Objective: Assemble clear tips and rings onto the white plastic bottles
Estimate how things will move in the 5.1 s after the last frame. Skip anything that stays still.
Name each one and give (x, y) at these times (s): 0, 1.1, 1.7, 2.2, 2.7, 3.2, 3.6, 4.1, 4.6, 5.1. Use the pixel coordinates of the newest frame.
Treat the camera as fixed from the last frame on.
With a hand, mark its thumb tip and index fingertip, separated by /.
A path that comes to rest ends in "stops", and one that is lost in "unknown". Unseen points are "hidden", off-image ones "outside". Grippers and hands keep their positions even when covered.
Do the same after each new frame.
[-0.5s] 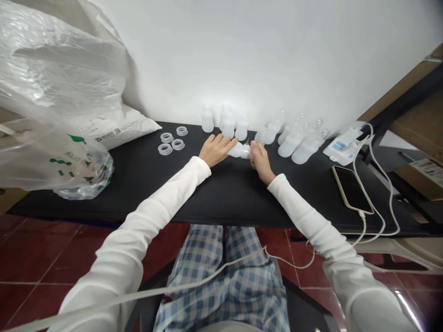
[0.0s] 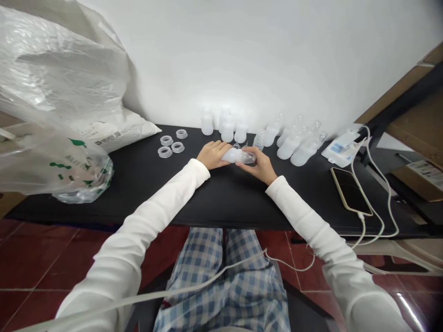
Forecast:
white plastic bottle: (233, 155) (246, 160) (246, 156) (237, 151) (270, 157) (285, 152) stops
clear bottle cap: (248, 159) (269, 151) (265, 152) (258, 148) (281, 143) (297, 137) (297, 140) stops
translucent screw ring: (178, 148) (178, 148) (178, 148) (178, 148) (178, 148) (178, 145) (212, 146) (225, 148) (230, 148) (239, 155)
left hand: (234, 160)/(230, 149) (239, 165)/(239, 156) (238, 163)/(244, 153) (238, 159)/(236, 145) (220, 144)/(223, 138) (191, 151)/(184, 143) (215, 154)/(211, 148) (223, 141)/(222, 145) (227, 136)/(227, 146) (238, 145)/(231, 149)
right hand: (236, 164)/(241, 151) (256, 149)/(269, 145) (257, 143)/(263, 152) (250, 147)/(259, 144) (267, 145)/(281, 132) (285, 140)/(299, 129) (280, 139)/(291, 128) (235, 158)/(234, 152) (238, 155)/(237, 152) (237, 153)/(245, 147)

